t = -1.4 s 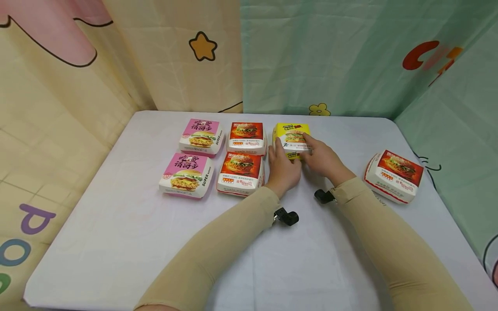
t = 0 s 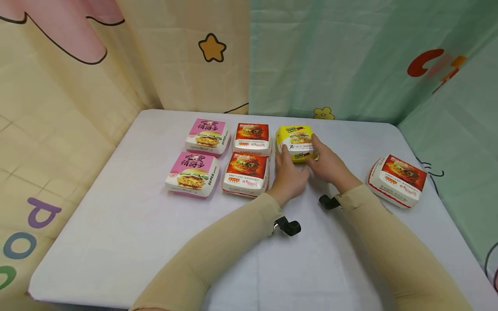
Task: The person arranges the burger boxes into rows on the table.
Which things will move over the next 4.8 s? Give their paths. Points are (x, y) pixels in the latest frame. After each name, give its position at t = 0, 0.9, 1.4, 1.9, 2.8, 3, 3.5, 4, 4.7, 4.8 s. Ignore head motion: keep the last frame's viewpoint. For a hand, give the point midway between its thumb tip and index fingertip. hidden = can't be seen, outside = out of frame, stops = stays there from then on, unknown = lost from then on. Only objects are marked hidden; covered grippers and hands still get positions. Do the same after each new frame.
left hand: (293, 155) (291, 156) (295, 158) (298, 161) (304, 167) (304, 167) (308, 164) (319, 165) (340, 172) (343, 173)
right hand: (308, 146) (308, 151) (309, 151) (308, 151) (310, 152) (311, 152) (320, 152) (346, 150) (414, 164) (416, 170)

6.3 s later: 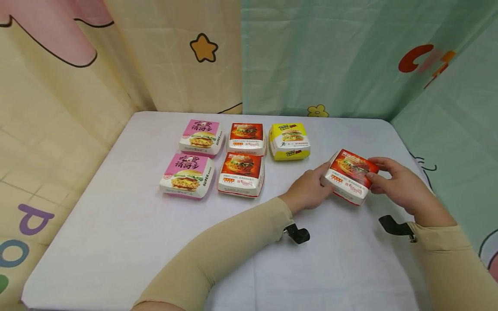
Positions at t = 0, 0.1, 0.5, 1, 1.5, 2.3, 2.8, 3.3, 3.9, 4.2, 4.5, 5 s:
red and white burger box: (350, 175) (349, 175) (338, 175) (317, 176) (307, 176) (298, 175) stops
left hand: (334, 174) (332, 173) (322, 175) (304, 175) (293, 176) (286, 172) stops
right hand: (369, 167) (366, 166) (348, 166) (325, 166) (314, 165) (307, 170) stops

